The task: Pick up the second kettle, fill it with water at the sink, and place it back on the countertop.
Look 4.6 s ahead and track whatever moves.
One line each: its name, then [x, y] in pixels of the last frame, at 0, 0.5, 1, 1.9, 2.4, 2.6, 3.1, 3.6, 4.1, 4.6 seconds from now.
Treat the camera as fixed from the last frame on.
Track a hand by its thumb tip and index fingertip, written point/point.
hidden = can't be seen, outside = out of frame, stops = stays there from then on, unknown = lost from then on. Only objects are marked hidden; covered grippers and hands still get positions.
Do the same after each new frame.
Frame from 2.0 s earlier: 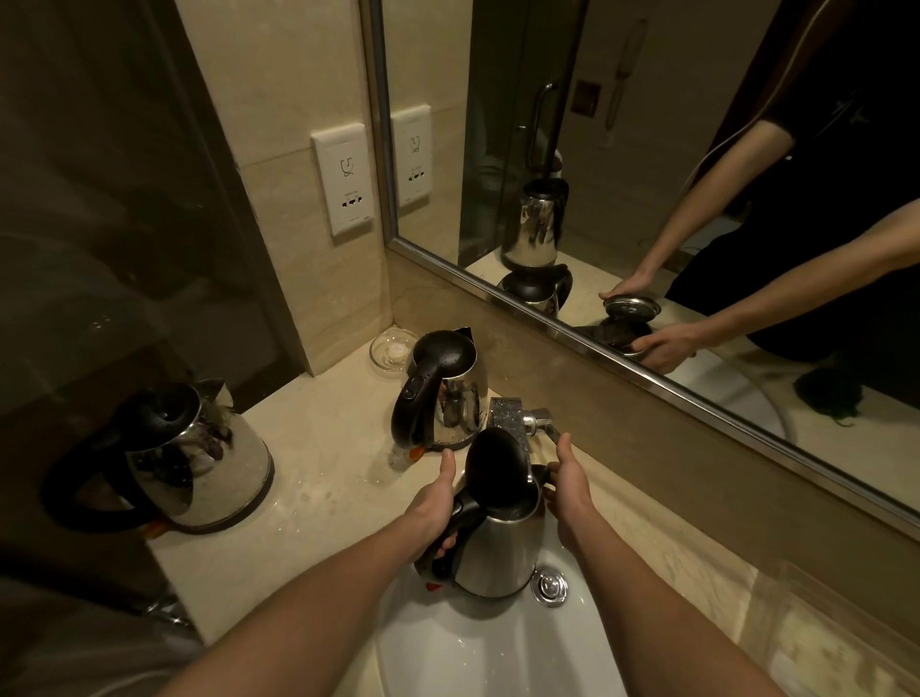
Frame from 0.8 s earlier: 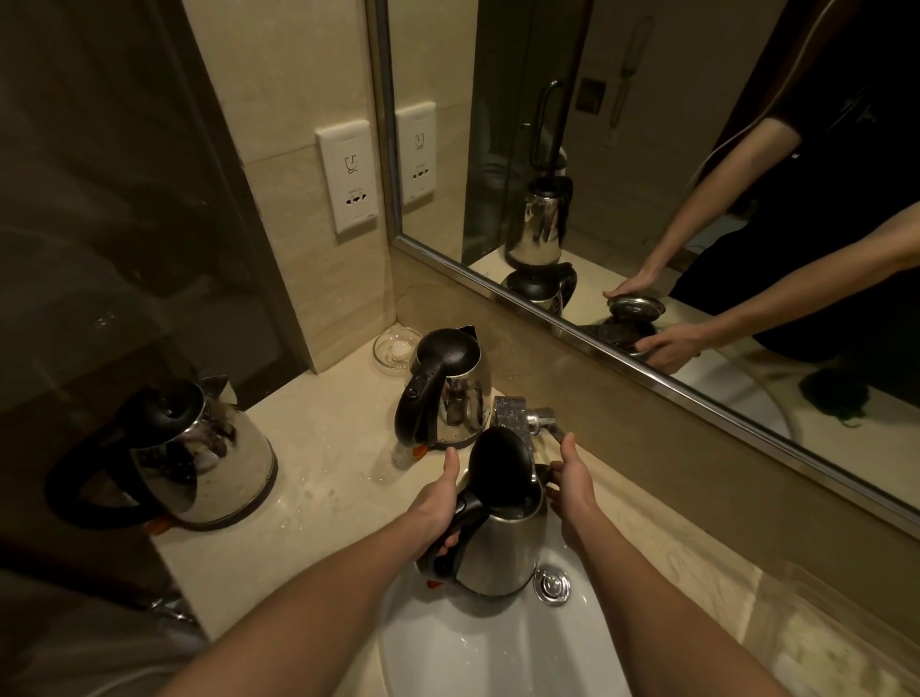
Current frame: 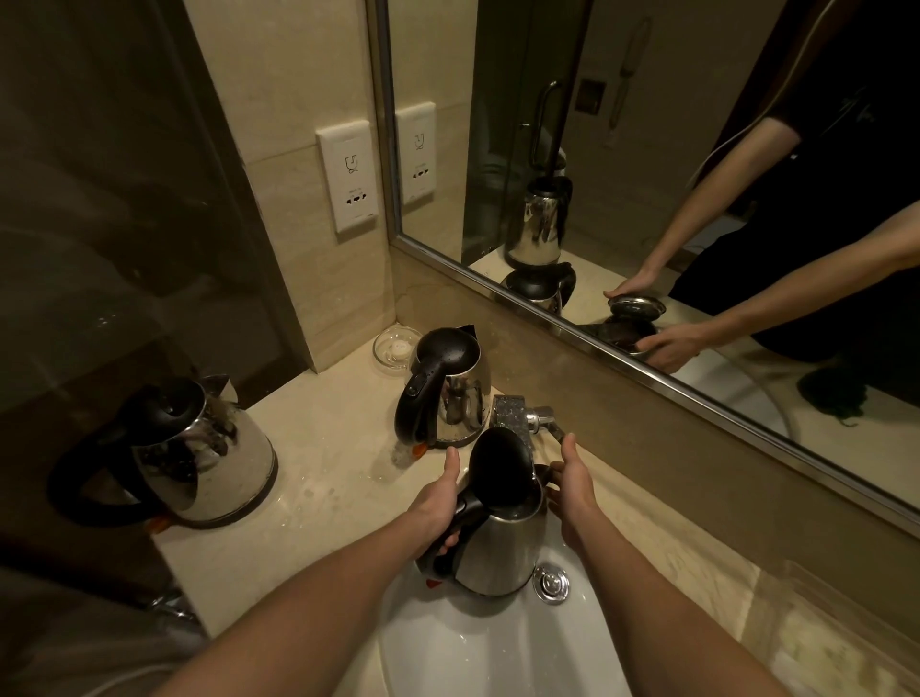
brushed steel kettle with black lid: [497, 532] [497, 532] [495, 532] [497, 531] [496, 532] [493, 532] [491, 534] [479, 542] [482, 579] [476, 589]
left hand: [456, 449]/[462, 503] [455, 449]/[464, 503] [454, 447]/[466, 503] [457, 448]/[459, 505] [457, 447]/[464, 501] [455, 447]/[464, 502] [451, 449]/[459, 510] [445, 455]/[457, 525] [449, 477]/[461, 538] [443, 474]/[457, 548]
right hand: [566, 434]/[547, 460] [570, 437]/[556, 451] [574, 426]/[560, 441] [577, 431]/[563, 445] [576, 430]/[562, 443] [572, 430]/[560, 443] [569, 431]/[559, 444] [536, 430]/[560, 447] [527, 471]/[544, 468] [523, 477]/[542, 474]

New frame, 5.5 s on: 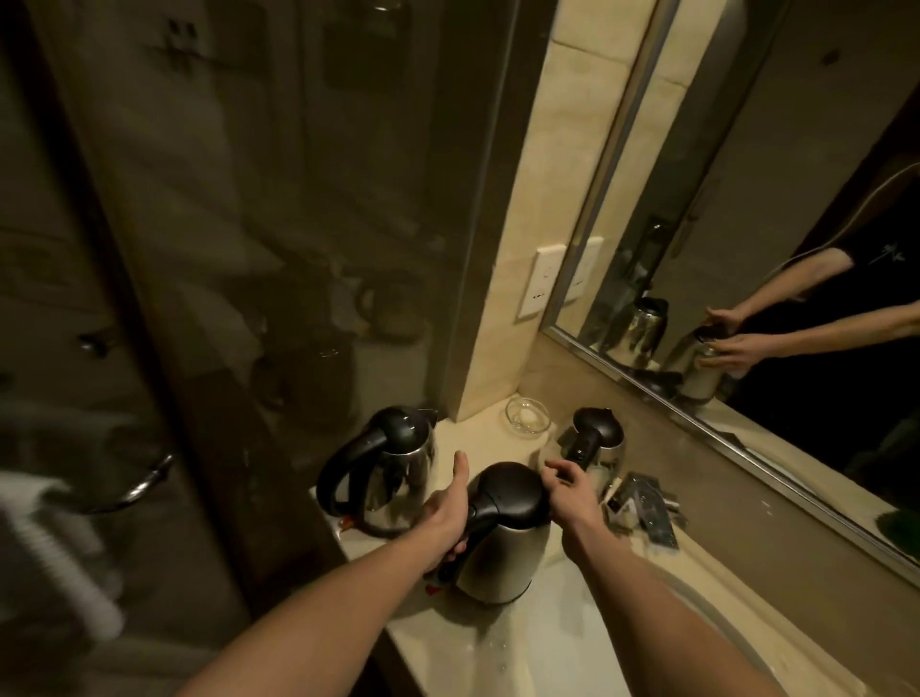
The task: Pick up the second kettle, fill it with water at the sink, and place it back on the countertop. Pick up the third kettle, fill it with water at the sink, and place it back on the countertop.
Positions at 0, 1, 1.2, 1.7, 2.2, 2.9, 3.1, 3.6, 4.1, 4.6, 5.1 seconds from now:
brushed steel kettle with black lid: [499, 539] [495, 462] stops
polished steel kettle with black lid: [592, 447] [592, 447] [592, 447] [592, 447] [592, 447] [592, 447] [590, 455] [587, 459] [591, 461] [602, 528] [614, 572]
left hand: [467, 447]/[470, 518] [459, 398]/[463, 464] [460, 406]/[461, 454] [459, 415]/[457, 453] [515, 394]/[485, 406] [578, 422]/[564, 457] [568, 428]/[561, 462] [556, 411]/[565, 455] [554, 395]/[562, 444] [573, 445]/[581, 502] [594, 489]/[592, 543]
right hand: [545, 472]/[543, 467] [519, 405]/[513, 404] [520, 404]/[516, 403] [519, 400]/[518, 404] [575, 412]/[574, 413] [632, 422]/[632, 425] [619, 412]/[612, 421] [615, 409]/[596, 423] [637, 399]/[609, 417] [681, 465]/[646, 480] [711, 505]/[664, 512]

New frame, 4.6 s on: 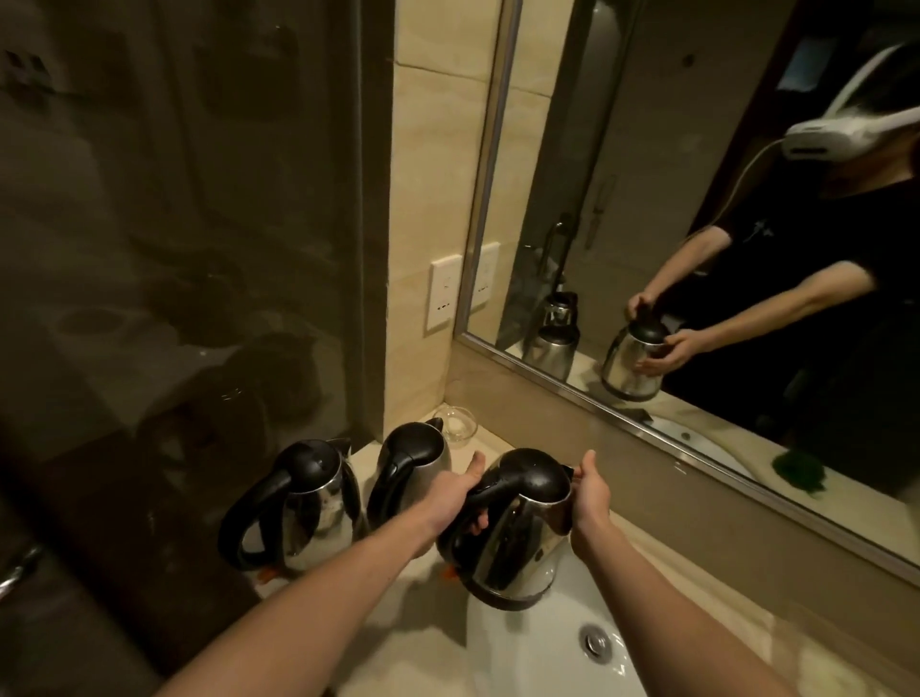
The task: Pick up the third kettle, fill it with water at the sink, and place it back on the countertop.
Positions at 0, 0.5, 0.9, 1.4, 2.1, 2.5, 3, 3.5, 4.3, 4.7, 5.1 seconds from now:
polished steel kettle with black lid: [515, 529] [527, 574] [534, 600] [556, 610] [564, 616] [571, 595] [574, 566] [581, 568] stops
left hand: [478, 453]/[489, 508] [500, 492]/[503, 546] [509, 511]/[508, 576] [524, 525]/[520, 585] [521, 520]/[532, 592] [524, 510]/[528, 553] [520, 502]/[537, 567] [524, 502]/[540, 557] [526, 502]/[546, 558] [526, 495]/[539, 561] [524, 494]/[540, 552]
right hand: [585, 452]/[555, 473] [611, 486]/[575, 500] [616, 506]/[590, 526] [625, 512]/[599, 529] [616, 519]/[604, 540] [611, 512]/[585, 525] [605, 493]/[576, 501] [609, 501]/[588, 502] [609, 495]/[586, 508] stops

